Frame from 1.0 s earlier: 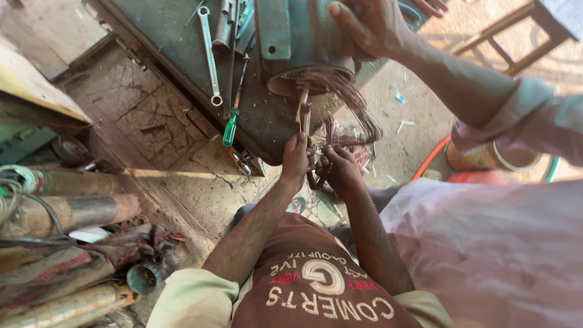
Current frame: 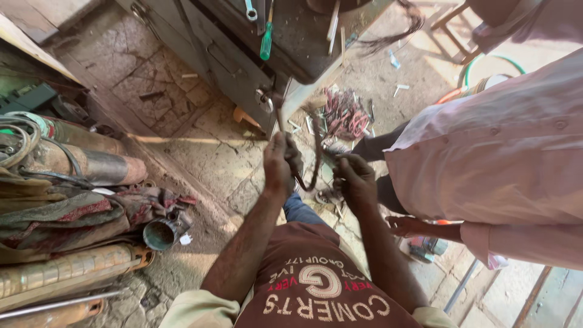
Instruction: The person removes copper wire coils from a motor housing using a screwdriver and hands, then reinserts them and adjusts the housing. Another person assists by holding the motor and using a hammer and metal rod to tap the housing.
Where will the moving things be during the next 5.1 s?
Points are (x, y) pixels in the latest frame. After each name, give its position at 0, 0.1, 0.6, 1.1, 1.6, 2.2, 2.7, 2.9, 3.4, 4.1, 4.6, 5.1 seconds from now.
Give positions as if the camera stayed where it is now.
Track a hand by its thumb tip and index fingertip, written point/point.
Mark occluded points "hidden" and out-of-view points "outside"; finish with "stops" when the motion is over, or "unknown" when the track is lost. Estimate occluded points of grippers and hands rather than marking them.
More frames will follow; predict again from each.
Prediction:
bent bundle of copper wire: (304, 173) (311, 171) (333, 151) (355, 118) (342, 94) (304, 107) (319, 102) (310, 104) (284, 86) (276, 83) (285, 89) (276, 87)
left hand: (278, 133)/(290, 141) (291, 136)/(301, 147) (325, 117)/(330, 127) (351, 92)/(343, 84) (338, 76)/(345, 79) (319, 84)/(311, 97) (307, 77)/(331, 103) (295, 82)/(314, 109) (287, 98)/(285, 110) (291, 128)/(290, 127) (284, 117)/(290, 119) (284, 125)/(294, 123)
right hand: (344, 162)/(339, 159) (338, 155)/(331, 148) (359, 137)/(349, 128) (392, 119)/(384, 109) (366, 110)/(358, 109) (339, 122)/(327, 121) (307, 122)/(307, 118) (313, 122)/(305, 120) (340, 101)/(328, 93) (311, 78)/(317, 76) (320, 118)/(323, 110) (311, 97)/(317, 92)

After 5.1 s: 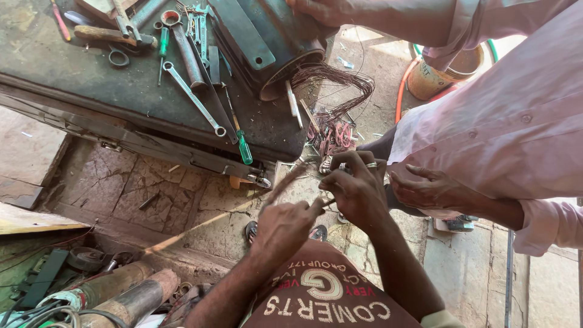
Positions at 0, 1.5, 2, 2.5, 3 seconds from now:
bent bundle of copper wire: (285, 189) (308, 180) (305, 185) stops
left hand: (306, 212)/(313, 204) (304, 196)/(300, 200) (302, 204)/(294, 203) (304, 207)/(297, 206) (304, 208)/(295, 209)
right hand: (323, 187)/(326, 182) (317, 196)/(311, 180) (315, 203)/(314, 194) (316, 205)/(319, 196) (323, 201)/(319, 196)

